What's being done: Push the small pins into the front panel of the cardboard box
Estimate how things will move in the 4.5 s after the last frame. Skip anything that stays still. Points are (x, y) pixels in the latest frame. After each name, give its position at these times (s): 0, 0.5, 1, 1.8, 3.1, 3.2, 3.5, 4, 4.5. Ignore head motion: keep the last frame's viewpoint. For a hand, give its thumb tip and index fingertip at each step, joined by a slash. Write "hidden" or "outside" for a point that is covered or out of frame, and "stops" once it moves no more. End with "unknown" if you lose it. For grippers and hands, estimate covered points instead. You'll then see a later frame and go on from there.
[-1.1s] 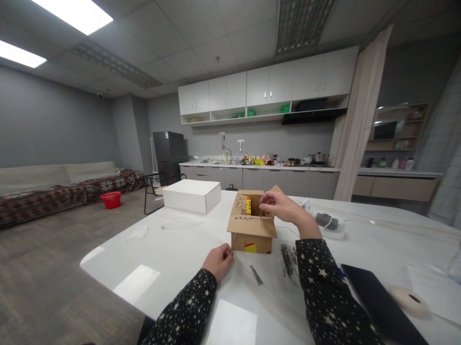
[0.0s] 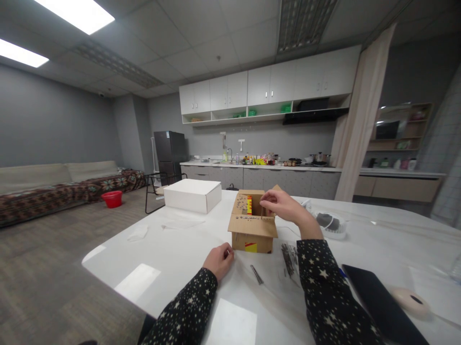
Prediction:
small metal pin: (261, 204) (262, 203) (263, 203) (263, 204) (262, 211) (262, 212) stops
right hand: (261, 204)/(261, 204) (265, 204)/(263, 204) (265, 204)/(263, 203) (265, 204)/(263, 203) (263, 209)/(262, 209) (263, 209)/(262, 209) (263, 210)/(262, 209) (264, 212)/(262, 212) (266, 216)/(263, 215)

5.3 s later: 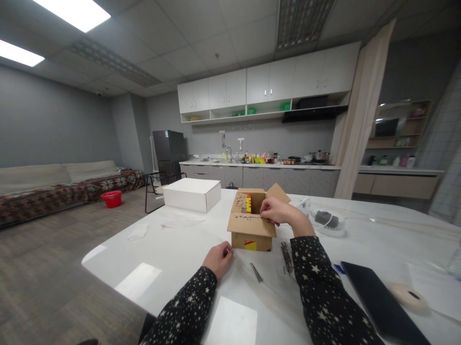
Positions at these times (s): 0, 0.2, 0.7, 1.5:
right hand: (266, 218)/(263, 219) (266, 218)/(263, 220) (266, 219)/(263, 219) (255, 216)/(254, 216)

